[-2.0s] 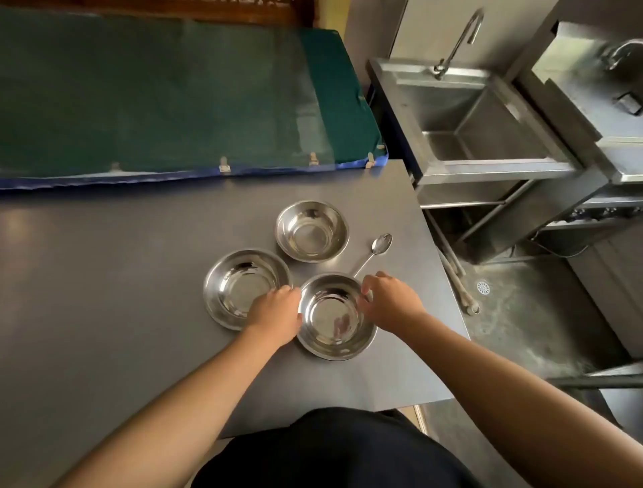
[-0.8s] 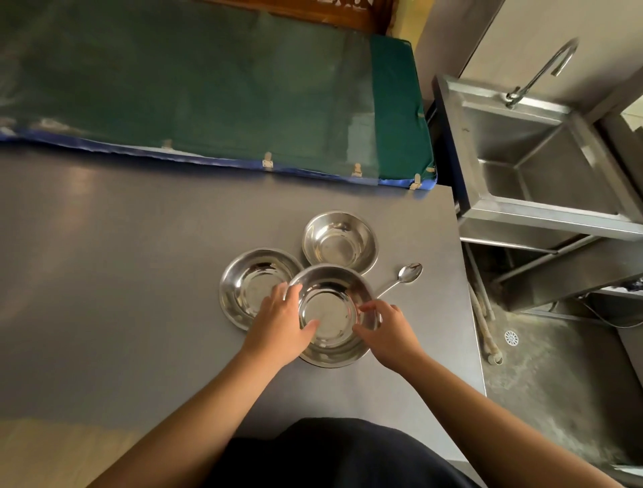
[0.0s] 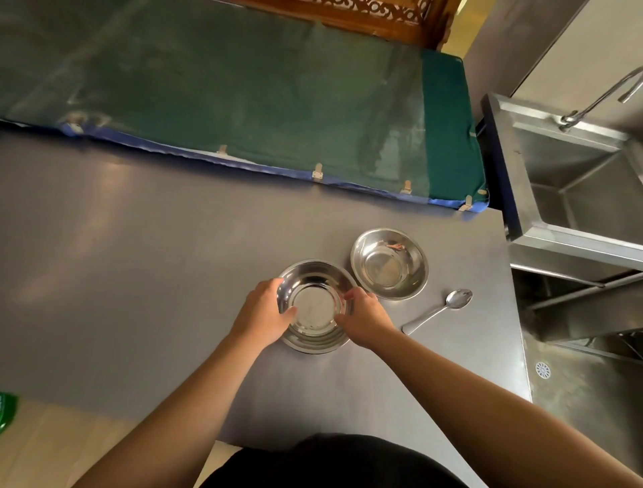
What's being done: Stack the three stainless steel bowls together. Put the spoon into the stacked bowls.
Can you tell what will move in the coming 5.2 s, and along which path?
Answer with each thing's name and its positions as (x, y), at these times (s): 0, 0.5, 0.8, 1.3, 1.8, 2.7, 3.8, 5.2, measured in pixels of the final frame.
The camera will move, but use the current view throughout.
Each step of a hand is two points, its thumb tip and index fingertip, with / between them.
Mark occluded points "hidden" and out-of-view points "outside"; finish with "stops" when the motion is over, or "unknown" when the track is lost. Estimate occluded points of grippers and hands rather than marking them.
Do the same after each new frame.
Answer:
stainless steel bowl: (315, 306) (315, 309) (315, 309) (312, 306) (360, 261) (396, 265) (387, 278) (386, 318)
metal spoon: (440, 309) (440, 309) (440, 309) (440, 309) (440, 309) (440, 309) (435, 315) (365, 326)
left hand: (295, 309)/(282, 283) (295, 308)/(284, 290) (296, 299)/(270, 279) (286, 290)/(281, 295) (336, 242)/(332, 244) (372, 256)/(366, 256) (350, 285)/(353, 267) (345, 322)/(350, 306)
right hand: (338, 315)/(345, 294) (335, 318)/(348, 297) (339, 315)/(357, 298) (345, 309)/(346, 301) (395, 267)/(393, 270) (426, 273)/(429, 284) (435, 316)/(431, 324) (396, 341)/(392, 343)

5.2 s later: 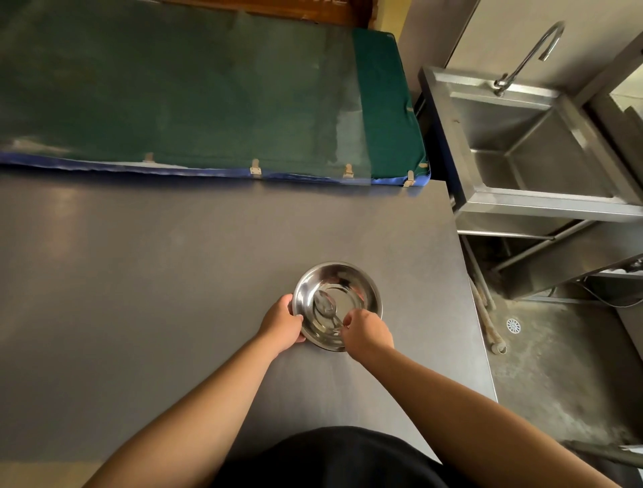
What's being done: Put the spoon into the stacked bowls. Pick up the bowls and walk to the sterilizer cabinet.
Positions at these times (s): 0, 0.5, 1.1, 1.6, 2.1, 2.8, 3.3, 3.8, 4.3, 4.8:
stainless steel bowl: (338, 305) (336, 306) (332, 314) (376, 340) outside hidden hidden hidden hidden hidden
metal spoon: (333, 315) (348, 328) stops
left hand: (296, 317)/(301, 300) (305, 303)/(291, 285) (301, 294)/(300, 295) (342, 305)/(345, 304) outside unknown
right hand: (349, 326)/(346, 329) (367, 310)/(376, 296) (358, 331)/(373, 319) (416, 366)/(426, 349) outside unknown

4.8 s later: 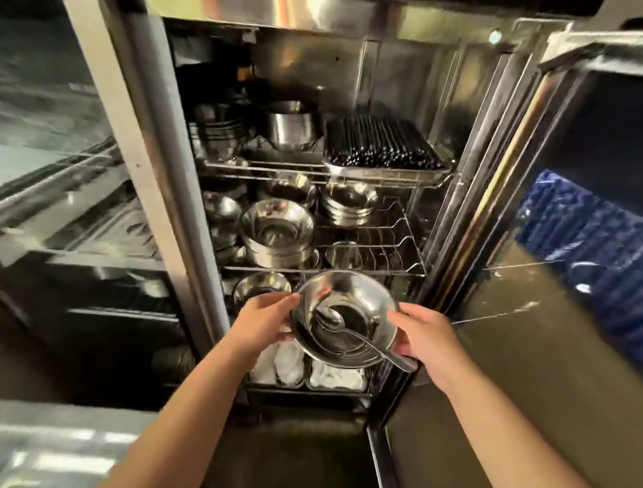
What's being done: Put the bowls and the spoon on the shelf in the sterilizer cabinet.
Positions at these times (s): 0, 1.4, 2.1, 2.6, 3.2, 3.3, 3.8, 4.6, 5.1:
stainless steel bowl: (345, 318) (378, 243) stops
metal spoon: (360, 337) (360, 337) (380, 230) (378, 231) (351, 297) (347, 298) (326, 300) (324, 300) hidden
left hand: (296, 294)/(301, 297) (361, 232)/(347, 238) (345, 271)/(337, 250) (326, 295)/(319, 269) (312, 294)/(317, 269) (314, 294)/(317, 268) (321, 293)/(317, 268) (323, 295)/(319, 265) (339, 285)/(326, 267)
right hand: (387, 314)/(391, 300) (397, 236)/(401, 238) (388, 255)/(387, 250) (386, 255)/(380, 246) (362, 314)/(358, 321) (360, 316)/(356, 322) (332, 308)/(331, 311) (329, 312)/(327, 309) (372, 270)/(371, 271)

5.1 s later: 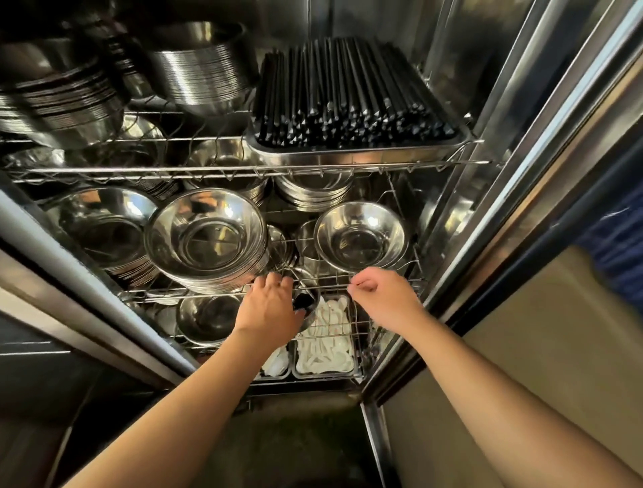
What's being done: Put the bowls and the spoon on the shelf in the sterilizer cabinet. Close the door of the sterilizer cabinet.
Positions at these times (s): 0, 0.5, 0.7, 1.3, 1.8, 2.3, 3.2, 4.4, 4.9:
stainless steel bowl: (361, 237) (361, 237) (355, 238) (322, 248) (318, 248) stops
left hand: (305, 306)/(288, 279) (333, 291)/(328, 237) (327, 291)/(324, 242) (306, 294)/(288, 246) (317, 311)/(307, 265) (311, 305)/(297, 256) (372, 371)/(364, 313) unknown
right hand: (348, 286)/(348, 284) (371, 254)/(399, 225) (368, 258)/(393, 234) (339, 272)/(357, 249) (335, 256)/(354, 229) (336, 262)/(357, 237) (467, 376)/(478, 337) unknown

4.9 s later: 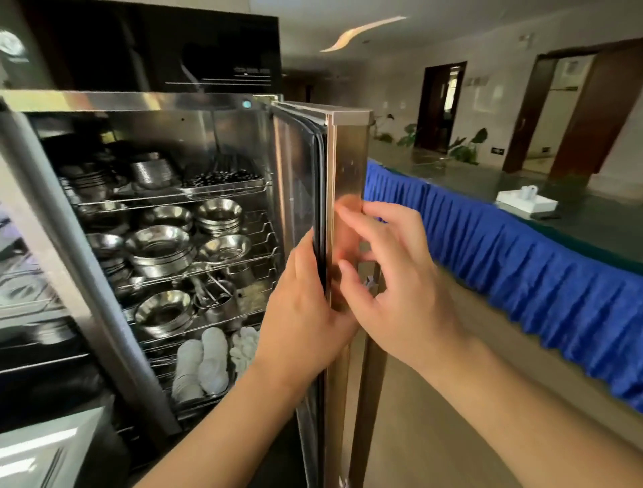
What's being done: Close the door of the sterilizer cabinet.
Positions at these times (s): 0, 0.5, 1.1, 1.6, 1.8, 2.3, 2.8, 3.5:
glass sterilizer cabinet door: (320, 282) (215, 275) (167, 238) (171, 226) (174, 222) (186, 222) (184, 217) (192, 227)
left hand: (365, 288)/(330, 226) (162, 294)/(128, 262) (33, 248)/(26, 225) (24, 222)/(15, 211) (25, 224)/(7, 209) (36, 252)/(18, 214) (47, 254)/(21, 218) (41, 248)/(24, 226)
right hand: (347, 264)/(347, 208) (185, 309)/(197, 248) (58, 308)/(65, 321) (21, 262)/(48, 276) (29, 257)/(47, 268) (46, 270)/(56, 260) (60, 260)/(63, 258) (46, 263)/(56, 253)

